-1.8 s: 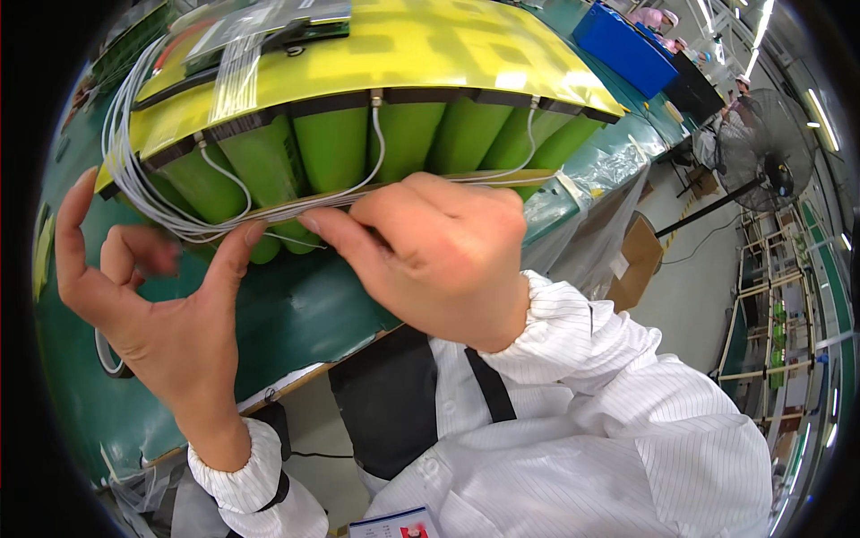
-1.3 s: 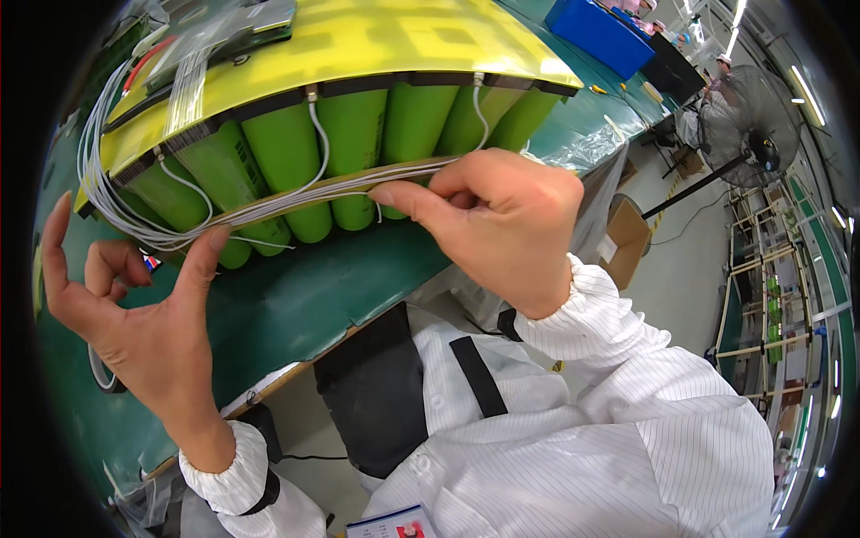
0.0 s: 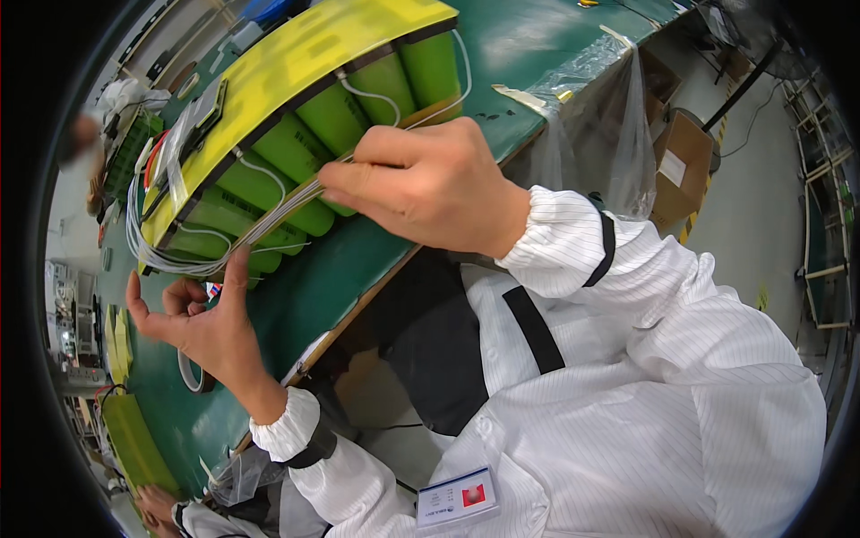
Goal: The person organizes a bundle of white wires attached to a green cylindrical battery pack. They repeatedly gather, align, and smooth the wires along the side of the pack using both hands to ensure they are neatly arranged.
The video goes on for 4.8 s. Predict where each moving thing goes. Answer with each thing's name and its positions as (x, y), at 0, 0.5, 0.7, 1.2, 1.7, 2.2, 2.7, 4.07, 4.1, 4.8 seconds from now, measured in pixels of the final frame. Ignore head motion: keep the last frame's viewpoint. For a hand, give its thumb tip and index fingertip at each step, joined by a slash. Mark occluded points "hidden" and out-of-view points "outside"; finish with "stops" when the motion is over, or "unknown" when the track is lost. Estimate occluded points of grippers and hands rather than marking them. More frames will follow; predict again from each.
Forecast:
left hand: (237, 249)/(143, 269) (239, 246)/(143, 269) (238, 249)/(147, 268) (242, 251)/(174, 277) (248, 253)/(201, 289) (244, 250)/(163, 263) unknown
right hand: (353, 188)/(346, 182) (358, 183)/(346, 170) (359, 175)/(338, 167) (350, 171)/(330, 173) (357, 171)/(327, 170) (358, 176)/(338, 176) (350, 185)/(332, 178) (331, 208)/(291, 210) (330, 208)/(289, 211) (322, 210)/(278, 207)

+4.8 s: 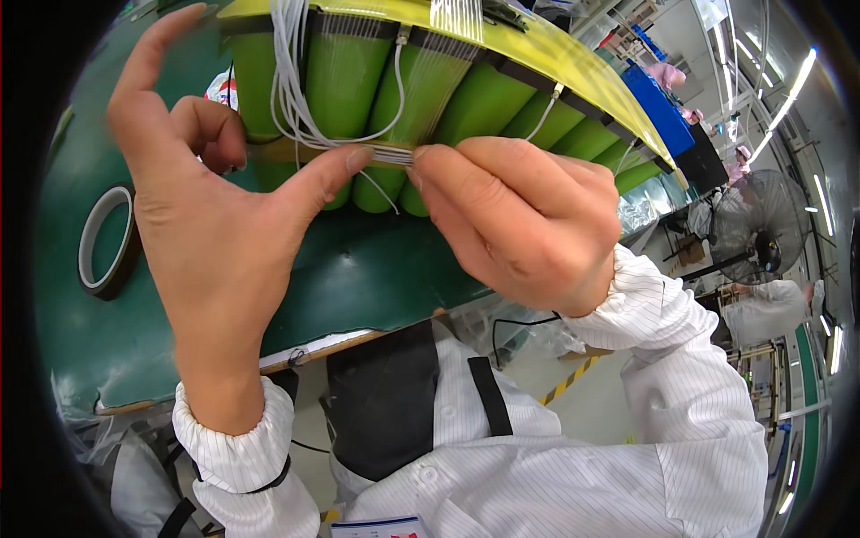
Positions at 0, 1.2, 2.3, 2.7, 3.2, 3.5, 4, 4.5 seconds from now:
bundle of white wires: (372, 152) (376, 153) (363, 158) (356, 150) (348, 146) (445, 158) (483, 166) (360, 164)
left hand: (337, 151)/(217, 18) (334, 149)/(213, 15) (334, 147)/(153, 15) (328, 128)/outside (309, 126)/outside (340, 135)/outside (336, 128)/outside (302, 119)/outside
right hand: (453, 191)/(438, 151) (434, 169)/(464, 168) (538, 299)/(552, 312) (553, 301)/(562, 312) (525, 216)/(567, 233) (510, 197)/(556, 227) (551, 205)/(598, 237) (553, 210)/(591, 232)

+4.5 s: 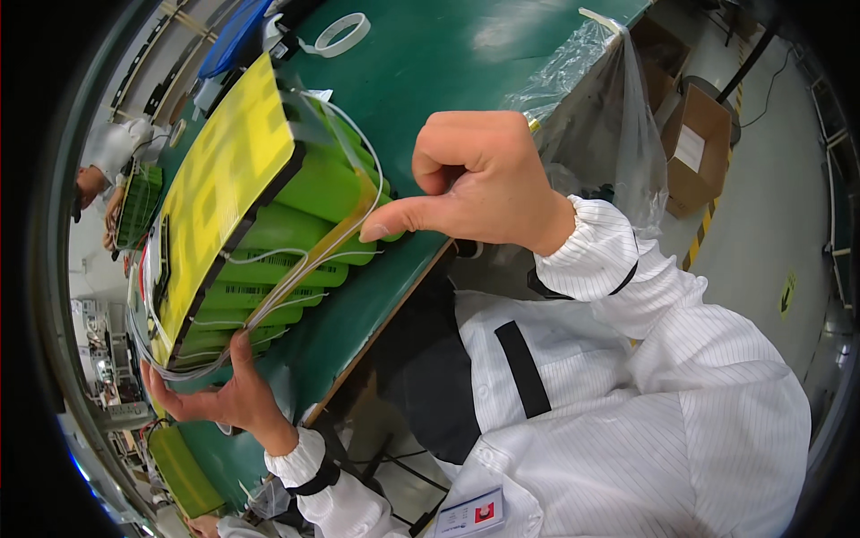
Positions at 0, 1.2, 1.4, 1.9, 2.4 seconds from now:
bundle of white wires: (265, 308) (261, 314) (252, 330) (262, 315) (259, 317)
right hand: (373, 230)/(455, 190) (411, 303)/(395, 213) (404, 303)/(395, 215) (379, 326)/(383, 202) (383, 286)/(371, 185)

